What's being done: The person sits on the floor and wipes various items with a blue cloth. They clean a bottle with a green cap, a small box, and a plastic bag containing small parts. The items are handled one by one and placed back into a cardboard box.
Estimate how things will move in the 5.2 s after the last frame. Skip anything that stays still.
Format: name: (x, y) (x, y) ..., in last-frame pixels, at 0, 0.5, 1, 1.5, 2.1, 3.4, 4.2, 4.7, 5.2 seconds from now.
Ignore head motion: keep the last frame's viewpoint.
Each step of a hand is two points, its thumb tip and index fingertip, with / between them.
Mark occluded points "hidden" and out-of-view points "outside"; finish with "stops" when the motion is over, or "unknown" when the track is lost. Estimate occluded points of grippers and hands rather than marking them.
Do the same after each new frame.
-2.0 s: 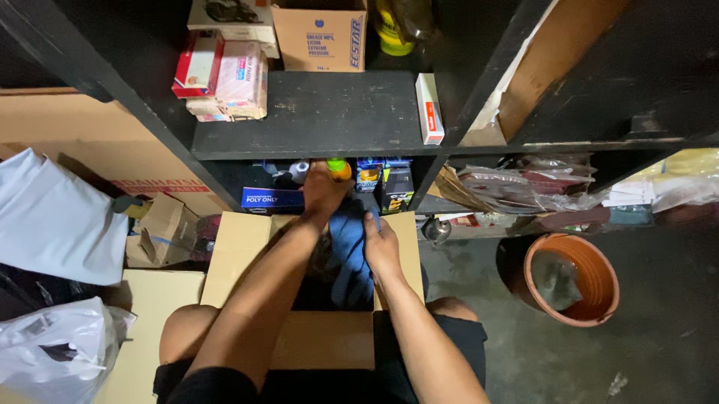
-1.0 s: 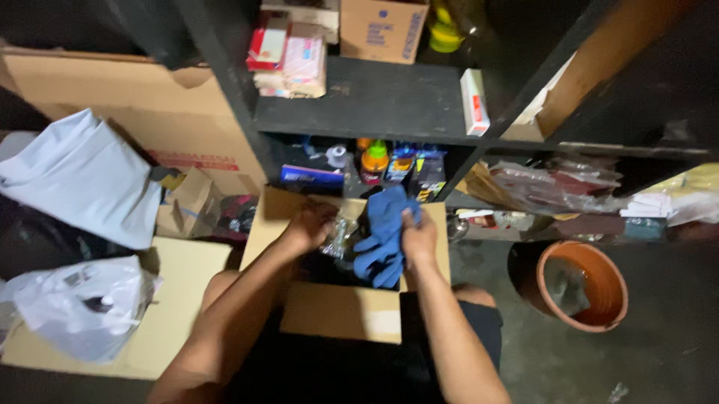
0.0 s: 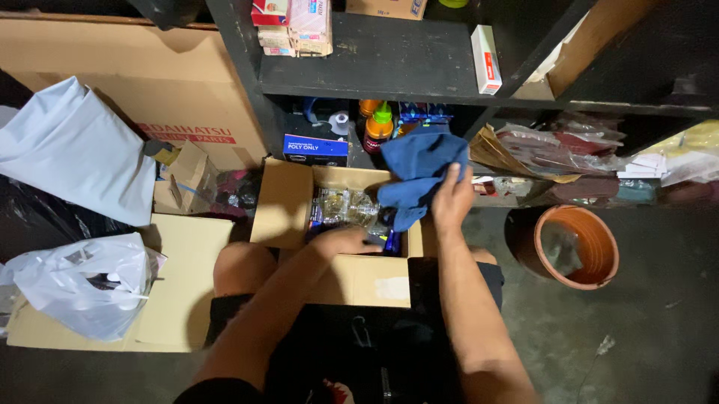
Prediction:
blue cloth: (420, 174) (423, 172) (413, 175) (412, 178) (414, 176) (365, 160) (363, 204) (432, 122) (391, 165)
small black and yellow-green box: hidden hidden hidden hidden (369, 186) (339, 152) (343, 157) (379, 161) (364, 139)
left hand: (381, 252)/(375, 219) (373, 241)/(374, 239) (383, 244)/(388, 242) (374, 256)/(382, 256) (358, 167)/(363, 143) (326, 138)/(338, 132) (328, 174)/(320, 145) (375, 167)/(378, 153) (356, 160)/(365, 164)
right hand: (455, 164)/(454, 162) (460, 167)/(459, 160) (426, 182)/(431, 170) (422, 184)/(429, 175) (436, 178)/(407, 175) (348, 183)/(350, 172) (389, 172)/(371, 166) (418, 134)/(422, 130) (365, 181)/(366, 172)

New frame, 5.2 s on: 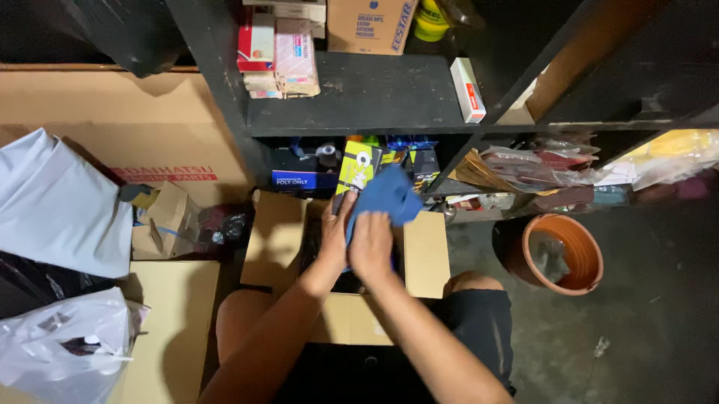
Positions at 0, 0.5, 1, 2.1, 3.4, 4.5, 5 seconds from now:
blue cloth: (385, 199) (392, 191) (399, 188) (378, 227) (381, 184) (389, 185) (383, 192)
small black and yellow-green box: (356, 174) (358, 173) (366, 178) (352, 184) (348, 197) (364, 199) (368, 215)
left hand: (350, 196)/(359, 198) (351, 202)/(360, 201) (343, 192)/(350, 175) (356, 206)/(335, 179) (346, 189)/(321, 176) (360, 215)/(347, 182) (379, 237)/(355, 184)
right hand: (361, 217)/(361, 207) (356, 209)/(362, 202) (382, 201)/(377, 191) (388, 196)/(366, 191) (370, 196)/(364, 192) (384, 208)/(379, 197) (375, 191)/(373, 184)

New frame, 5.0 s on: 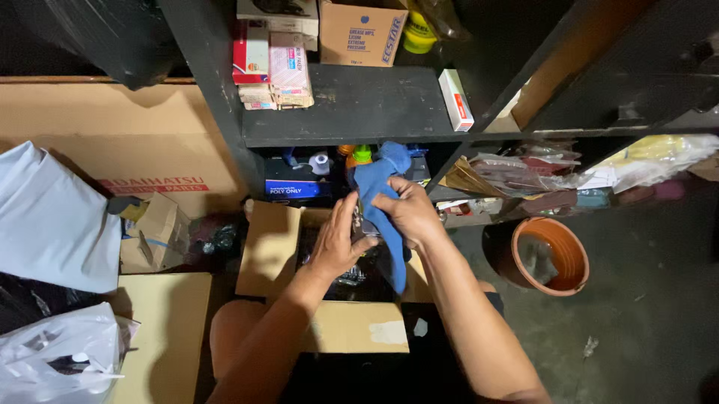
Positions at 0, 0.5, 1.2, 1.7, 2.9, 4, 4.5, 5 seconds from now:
blue cloth: (380, 196) (379, 204) (367, 198) (369, 204) (369, 210) (383, 197) (371, 197) (380, 211)
small black and yellow-green box: (365, 219) (363, 219) (354, 227) (348, 232) (333, 202) (346, 214) (334, 201) (354, 208)
left hand: (377, 241)/(352, 189) (370, 239)/(348, 187) (377, 244)/(358, 196) (375, 245)/(353, 194) (308, 179)/(318, 161) (320, 185)/(343, 172) (317, 201)/(334, 175) (370, 220)/(348, 182)
right hand: (373, 196)/(370, 188) (382, 214)/(369, 194) (366, 218)/(360, 181) (357, 203)/(356, 188) (364, 213)/(365, 193) (384, 188)/(363, 179) (362, 210)/(358, 190) (380, 200)/(377, 181)

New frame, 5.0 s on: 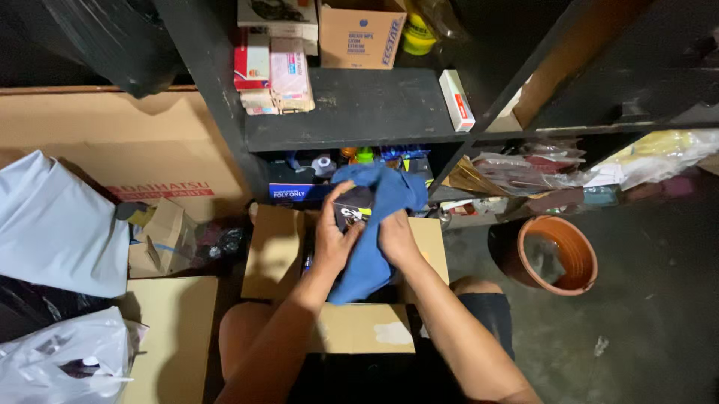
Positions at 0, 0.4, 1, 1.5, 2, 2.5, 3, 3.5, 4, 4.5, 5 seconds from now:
blue cloth: (380, 213) (358, 240) (350, 265) (356, 263) (363, 264) (361, 263) (381, 210) (386, 171) (386, 174) (410, 150) (407, 190)
small black and yellow-green box: (353, 211) (332, 212) (318, 202) (339, 215) (342, 215) (358, 205) (354, 187) (335, 180) (340, 166) (349, 165) (359, 163)
left hand: (369, 223)/(346, 185) (356, 227)/(323, 187) (346, 215)/(292, 184) (367, 229)/(321, 192) (370, 227)/(325, 192) (388, 225)/(343, 180) (327, 179)/(329, 147) (330, 174)/(342, 141) (337, 173)/(371, 159) (344, 174)/(364, 134) (351, 193)/(342, 139)
right hand: (378, 202)/(375, 183) (358, 220)/(359, 218) (362, 227)/(346, 228) (363, 230)/(341, 230) (372, 231)/(356, 233) (369, 220)/(346, 221) (384, 195)/(366, 186) (354, 215)/(347, 186) (361, 214)/(356, 187) (369, 189)/(365, 165) (352, 209)/(362, 195)

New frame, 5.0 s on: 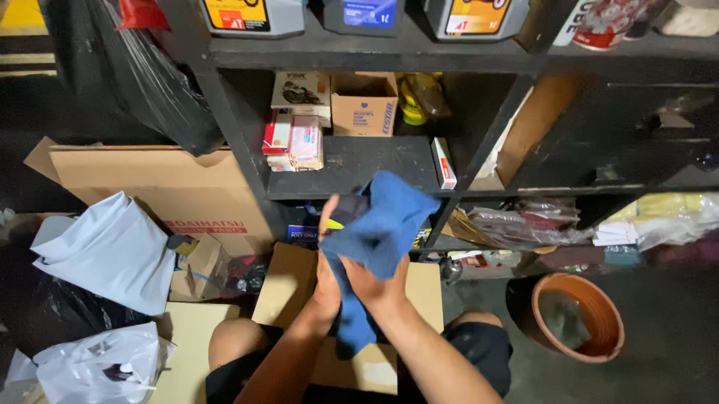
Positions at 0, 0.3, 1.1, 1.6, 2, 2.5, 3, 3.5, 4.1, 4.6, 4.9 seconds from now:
blue cloth: (380, 236) (386, 233) (373, 279) (371, 273) (369, 276) (385, 249) (386, 238) (361, 217) (391, 307) stops
small black and yellow-green box: (344, 213) (350, 211) (343, 232) (338, 221) (337, 219) (342, 221) (349, 212) (367, 224) (383, 233) (397, 231) (397, 228)
left hand: (334, 235)/(335, 195) (317, 231)/(334, 191) (318, 253)/(335, 206) (305, 227)/(328, 203) (303, 226)/(326, 200) (305, 224)/(333, 202) (337, 203)/(325, 180) (358, 234)/(325, 195) (383, 243)/(369, 215) (393, 243)/(390, 219) (396, 245)/(378, 220)
right hand: (336, 248)/(344, 238) (351, 247)/(358, 234) (386, 256)/(368, 251) (388, 248)/(367, 239) (383, 247)/(372, 235) (389, 228)/(376, 223) (387, 234)/(382, 220) (365, 240)/(354, 214) (416, 289)/(413, 277) (406, 292)/(402, 305) (405, 291)/(401, 302)

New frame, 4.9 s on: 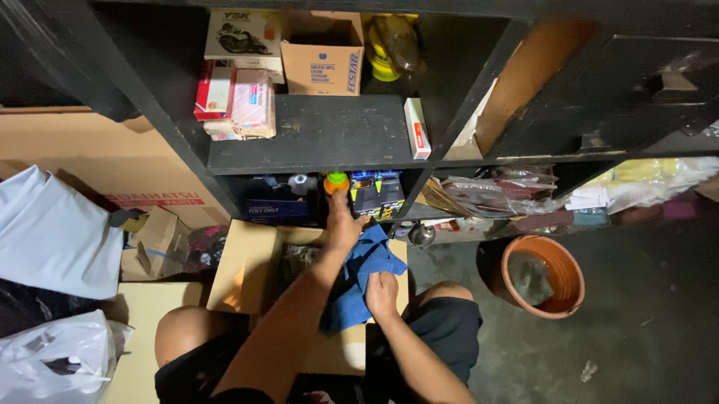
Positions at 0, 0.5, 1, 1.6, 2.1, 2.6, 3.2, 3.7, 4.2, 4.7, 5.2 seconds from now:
blue cloth: (359, 275) (367, 269) (367, 275) (370, 254) (368, 264) (357, 262) (328, 237) (321, 230) (327, 234) (329, 252) (336, 238)
clear plastic bag of small parts: (324, 269) (324, 269) (324, 269) (305, 256) (305, 260) (317, 252) hidden hidden (308, 230) (320, 229) (305, 248)
left hand: (364, 216)/(344, 189) (361, 218)/(351, 214) (314, 224)/(318, 213) (315, 279)/(315, 251) (331, 261)/(331, 258) (312, 262)/(317, 251) (321, 254)/(330, 253) (321, 264)/(326, 259) (313, 249)/(320, 247) (313, 254)/(323, 249) (309, 256)/(315, 263)
right hand: (374, 264)/(371, 274) (375, 263)/(370, 276) (392, 263)/(382, 260) (402, 238)/(381, 233) (391, 252)/(376, 244) (374, 258)/(359, 248) (320, 252)/(329, 228) (323, 223)/(337, 209) (329, 218)/(328, 210) (341, 217)/(330, 213) (335, 220)/(335, 213)

